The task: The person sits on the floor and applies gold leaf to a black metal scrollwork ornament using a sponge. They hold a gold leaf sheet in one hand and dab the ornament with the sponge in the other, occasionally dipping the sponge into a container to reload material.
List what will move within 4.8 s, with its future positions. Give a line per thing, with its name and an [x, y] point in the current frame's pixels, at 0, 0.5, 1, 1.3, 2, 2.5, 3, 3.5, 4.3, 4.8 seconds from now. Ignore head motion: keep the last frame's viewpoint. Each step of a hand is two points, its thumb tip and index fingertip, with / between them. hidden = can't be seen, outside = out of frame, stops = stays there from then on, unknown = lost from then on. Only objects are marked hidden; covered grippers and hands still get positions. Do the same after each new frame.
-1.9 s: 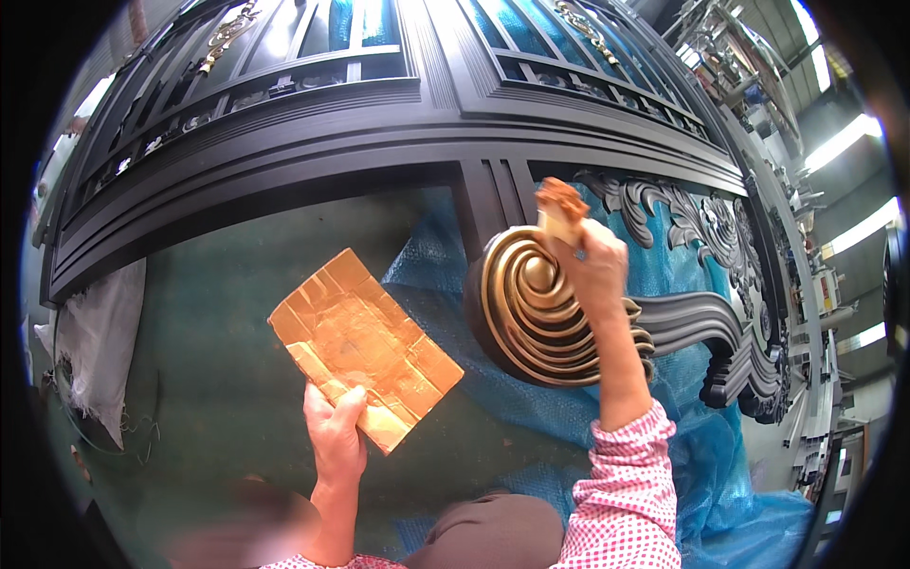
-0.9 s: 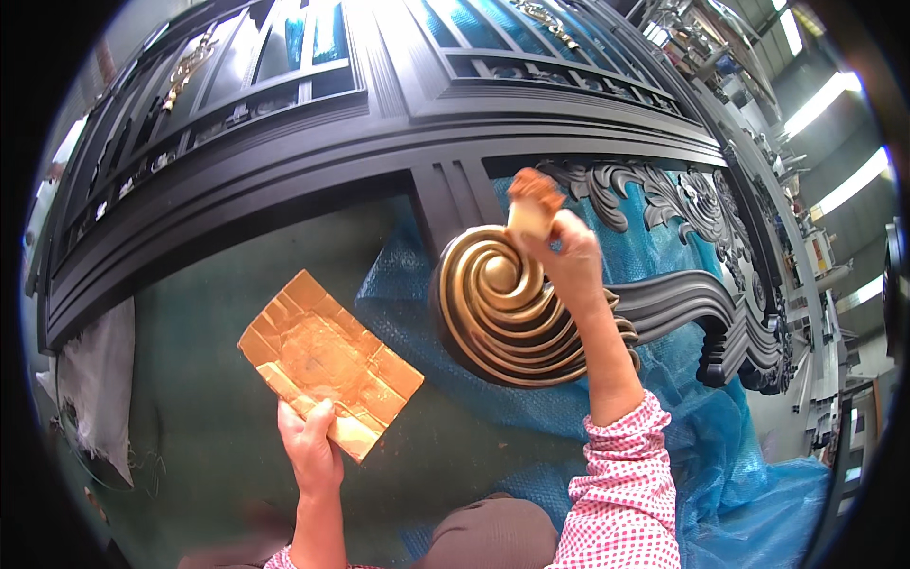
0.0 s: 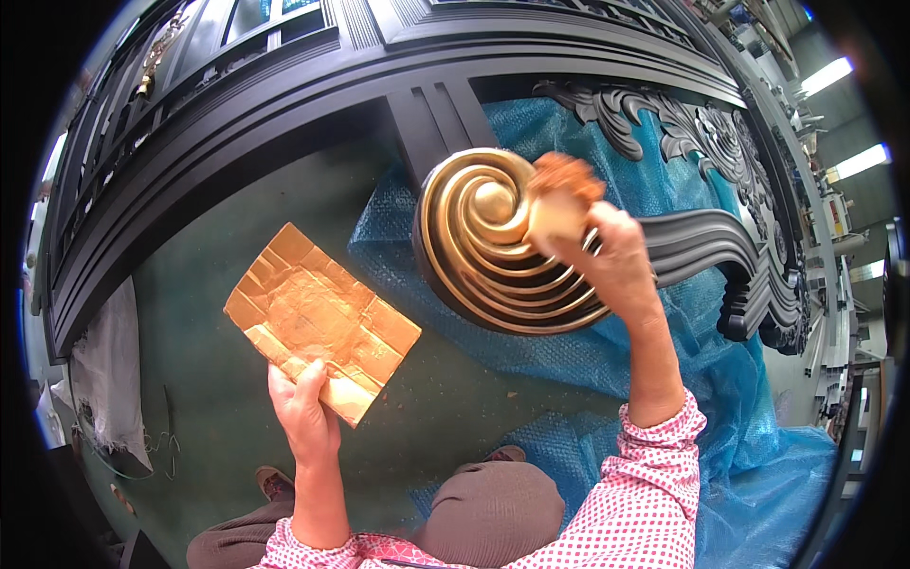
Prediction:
gold-coated cardboard sheet: [321, 321] [322, 320] [325, 321] [324, 323] [323, 323] [324, 322] [319, 321] [316, 320] [300, 322] [314, 317]
wooden brush with orange bristles: [562, 199] [508, 202] [514, 178] [538, 152] [534, 141] [514, 181] [535, 142] [520, 123] [487, 308] [681, 304]
left hand: [316, 363]/[296, 331] [313, 363]/[298, 330] [317, 363]/[300, 332] [318, 364]/[299, 332] [318, 364]/[300, 333] [317, 363]/[299, 331] [315, 363]/[299, 332] [318, 364]/[300, 332] [296, 363]/[282, 340] [309, 357]/[295, 331]
right hand: [555, 227]/[568, 211] [532, 213]/[552, 203] [527, 205]/[546, 194] [539, 189]/[554, 180] [514, 206]/[526, 192] [524, 211]/[543, 196] [518, 184]/[538, 171] [500, 159]/[519, 146] [519, 311]/[522, 294] [652, 312]/[673, 299]

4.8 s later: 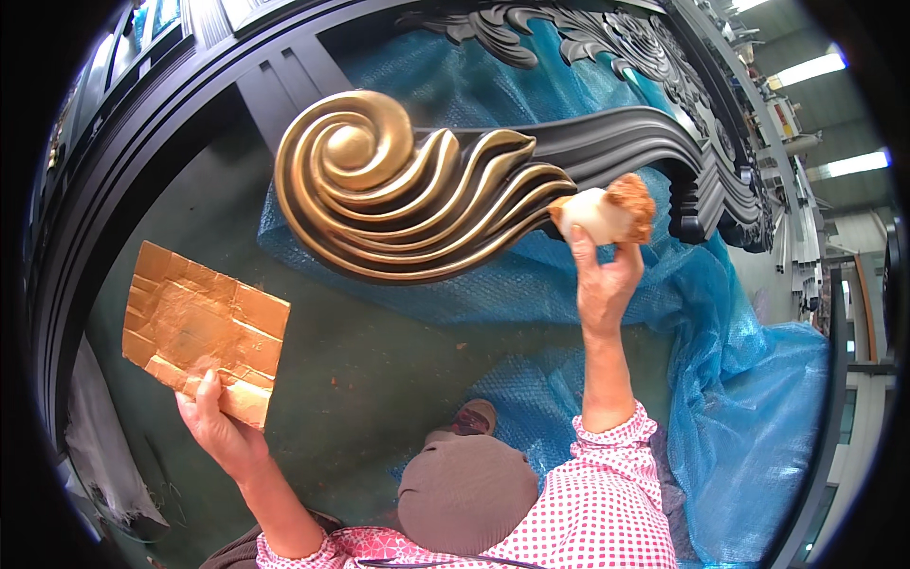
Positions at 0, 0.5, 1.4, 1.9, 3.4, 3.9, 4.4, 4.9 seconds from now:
wooden brush with orange bristles: [607, 213] [573, 191] [611, 178] [580, 170] [513, 171] [440, 197] [465, 182] [511, 143]
right hand: [573, 229]/[596, 209] [562, 214]/[586, 211] [578, 198]/[597, 183] [551, 195]/[575, 196] [527, 185]/[552, 178] [468, 211]/[492, 197] [487, 193]/[509, 182] [507, 165]/[535, 161]

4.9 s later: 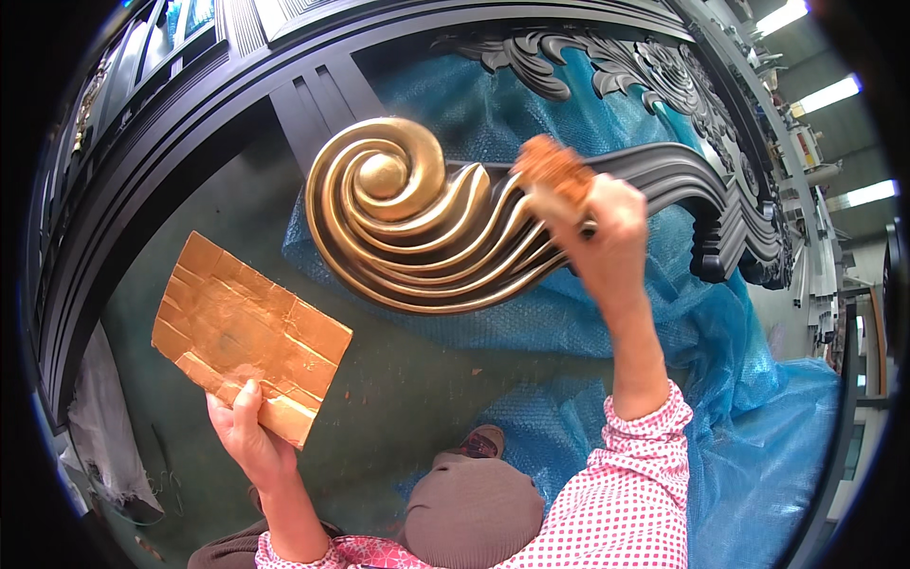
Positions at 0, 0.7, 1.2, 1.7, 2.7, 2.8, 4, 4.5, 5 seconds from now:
wooden brush with orange bristles: [555, 182] [574, 171] [592, 161] [496, 185] [502, 237] [521, 219] [574, 227] [460, 327] [637, 244]
right hand: [550, 203]/[575, 201] [565, 187]/[589, 180] [564, 182]/[589, 179] [512, 210]/[535, 198] [508, 257]/[529, 246] [507, 259]/[528, 248] [556, 257]/[582, 257] [477, 327]/[495, 301] [616, 260]/[632, 245]

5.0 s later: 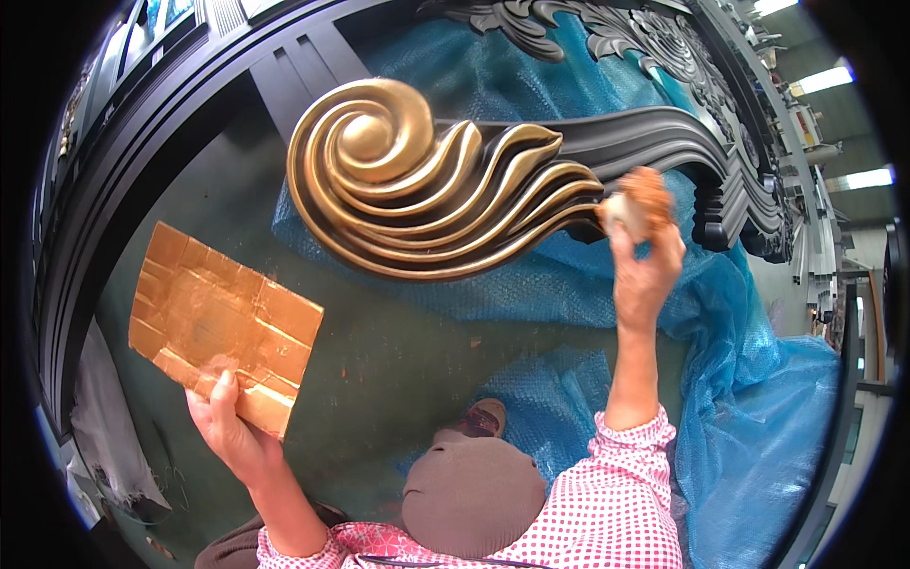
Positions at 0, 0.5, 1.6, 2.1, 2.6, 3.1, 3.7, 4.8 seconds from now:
wooden brush with orange bristles: [637, 206] [636, 211] [546, 130] [458, 144] [409, 160] [368, 178] [388, 175] [389, 114]
left hand: [223, 374]/[206, 341] [222, 373]/[207, 341] [224, 379]/[204, 346] [223, 379]/[203, 348] [225, 376]/[206, 345] [221, 376]/[202, 345] [222, 376]/[202, 342] [246, 368]/[233, 348]
right hand: [615, 224]/[632, 208] [619, 228]/[634, 210] [506, 175]/[536, 158] [464, 168]/[486, 158] [415, 175]/[421, 150] [403, 178]/[409, 163] [424, 176]/[421, 166] [411, 147]/[426, 125]

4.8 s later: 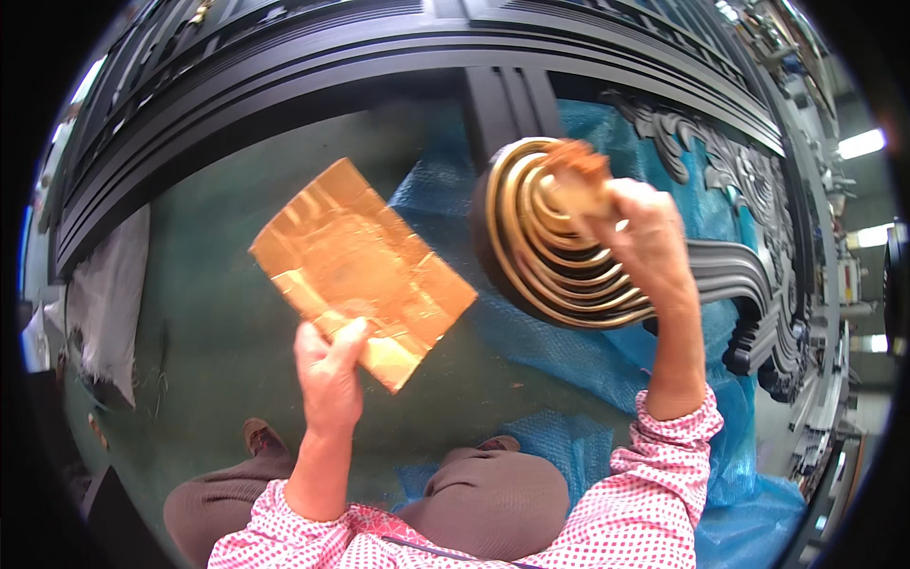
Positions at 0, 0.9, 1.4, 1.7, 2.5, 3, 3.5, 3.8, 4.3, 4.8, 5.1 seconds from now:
gold-coated cardboard sheet: [361, 272] [283, 92] [152, 252] [166, 275] hidden hidden hidden hidden hidden [865, 375] [866, 361]
wooden brush with orange bristles: [579, 182] [437, 273] [288, 501] outside hidden hidden hidden hidden hidden [859, 411] [861, 396]
left hand: [359, 326]/[348, 302] [272, 120]/[287, 118] [127, 307]/[163, 291] [52, 400]/[157, 387] unknown
right hand: [585, 216]/[601, 205] [426, 309]/[420, 274] [322, 531]/[326, 510] outside unknown

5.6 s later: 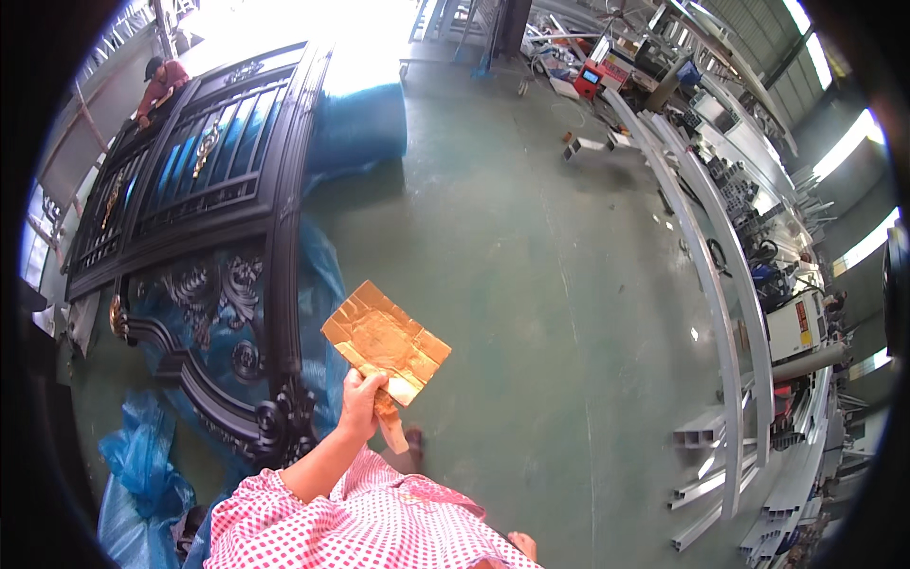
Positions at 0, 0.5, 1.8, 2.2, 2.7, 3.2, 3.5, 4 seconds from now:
gold-coated cardboard sheet: [385, 341] [439, 186] [540, 85] [551, 93] [553, 139] [550, 146] [544, 143] [543, 143]
wooden brush with orange bristles: [390, 422] [450, 243] [555, 97] [556, 96] [554, 142] [550, 152] stops
left hand: [381, 376]/[378, 368] [440, 207]/[434, 205] [546, 89]/[541, 90] [553, 93]/[549, 95] [553, 139]/[551, 140] [550, 148]/[548, 148] stops
right hand: [515, 531]/[509, 534] [558, 381]/[553, 386] [614, 148]/[614, 151] [596, 150]/[601, 153] [589, 170]/[597, 161] [576, 163]/[580, 158] [567, 156]/[572, 153] [565, 149]/[569, 145]

